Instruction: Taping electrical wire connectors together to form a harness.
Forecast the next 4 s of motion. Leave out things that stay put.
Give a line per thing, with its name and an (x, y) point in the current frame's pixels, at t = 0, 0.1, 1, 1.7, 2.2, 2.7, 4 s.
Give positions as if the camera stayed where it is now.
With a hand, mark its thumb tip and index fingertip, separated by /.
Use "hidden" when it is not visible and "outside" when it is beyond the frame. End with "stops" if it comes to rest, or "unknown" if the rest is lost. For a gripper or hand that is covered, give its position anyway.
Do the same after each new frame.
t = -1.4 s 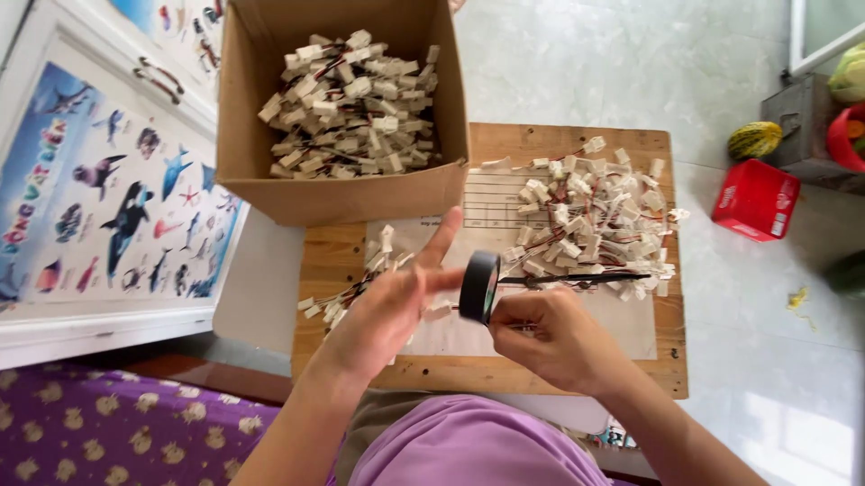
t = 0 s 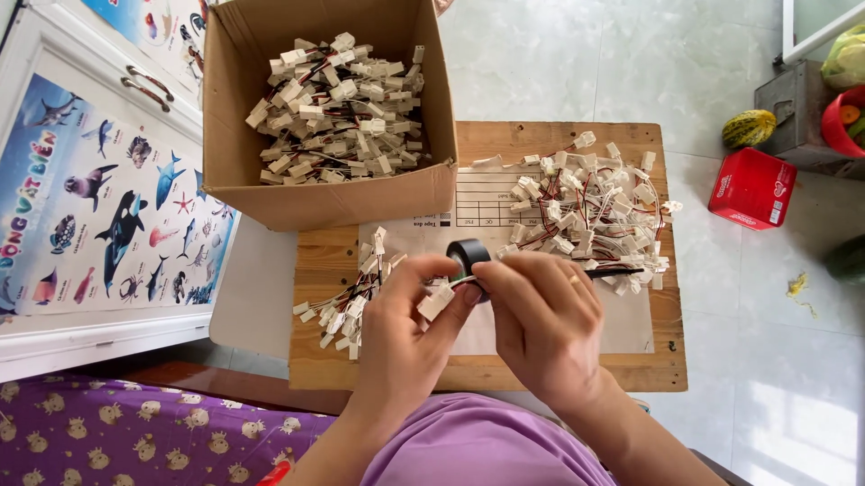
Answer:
black electrical tape roll: (469, 265) (468, 270) (418, 285) (422, 262) (342, 259) (363, 238) (390, 257)
wire harness with white connectors: (462, 282) (468, 277) (484, 312) (463, 291) hidden hidden hidden
wire harness with white connectors: hidden hidden hidden hidden hidden (582, 191) (443, 273)
left hand: (473, 295)/(461, 266) (473, 296)/(458, 261) (426, 282)/(420, 265) (457, 273)/(426, 242) (374, 269)/(340, 244) (394, 243)/(366, 222) (423, 263)/(396, 242)
right hand: (492, 275)/(486, 263) (491, 273)/(489, 263) (482, 291)/(472, 278) (465, 313)/(452, 314) (592, 169)/(599, 171) (601, 181)/(581, 180) (461, 275)/(458, 272)

